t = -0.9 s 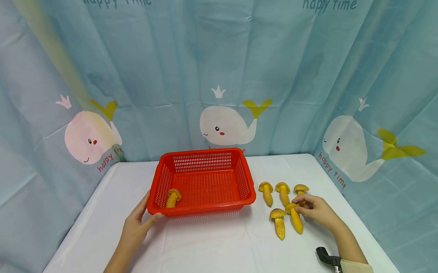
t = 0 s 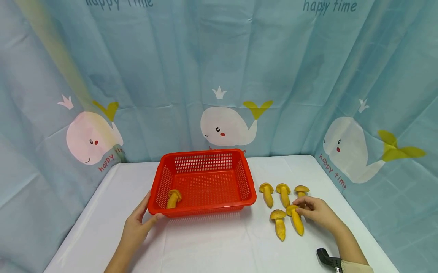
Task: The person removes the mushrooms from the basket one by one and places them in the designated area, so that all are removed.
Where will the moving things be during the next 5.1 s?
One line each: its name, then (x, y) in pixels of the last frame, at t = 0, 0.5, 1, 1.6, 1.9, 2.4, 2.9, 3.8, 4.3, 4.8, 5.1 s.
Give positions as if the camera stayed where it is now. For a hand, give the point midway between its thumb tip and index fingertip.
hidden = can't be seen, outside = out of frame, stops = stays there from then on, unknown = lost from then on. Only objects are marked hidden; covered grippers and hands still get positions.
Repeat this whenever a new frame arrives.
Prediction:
right hand: (291, 209) (292, 208) (292, 208) (293, 205) (292, 201) (279, 193) (257, 176) (209, 164) (183, 168) (168, 176) (164, 179)

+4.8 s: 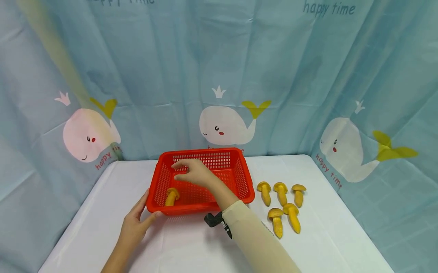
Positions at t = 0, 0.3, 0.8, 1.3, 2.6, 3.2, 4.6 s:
yellow toy mushroom: (171, 198) (171, 198) (171, 198) (171, 197) (171, 194) (171, 186) (225, 176)
right hand: (167, 174) (163, 178) (165, 185) (168, 192) (167, 190) (166, 178) (223, 167)

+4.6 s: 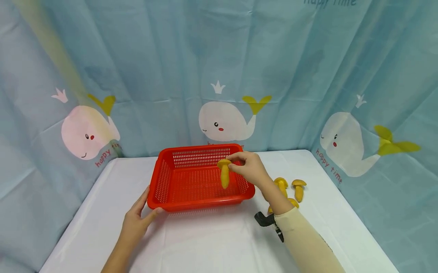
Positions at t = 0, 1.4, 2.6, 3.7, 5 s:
yellow toy mushroom: (224, 173) (292, 190) (313, 206) (314, 210) (313, 211)
right hand: (223, 164) (294, 182) (314, 198) (312, 201) (311, 202)

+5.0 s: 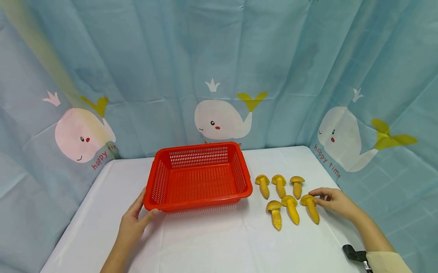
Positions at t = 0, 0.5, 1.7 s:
right hand: (309, 199) (313, 195) (303, 192)

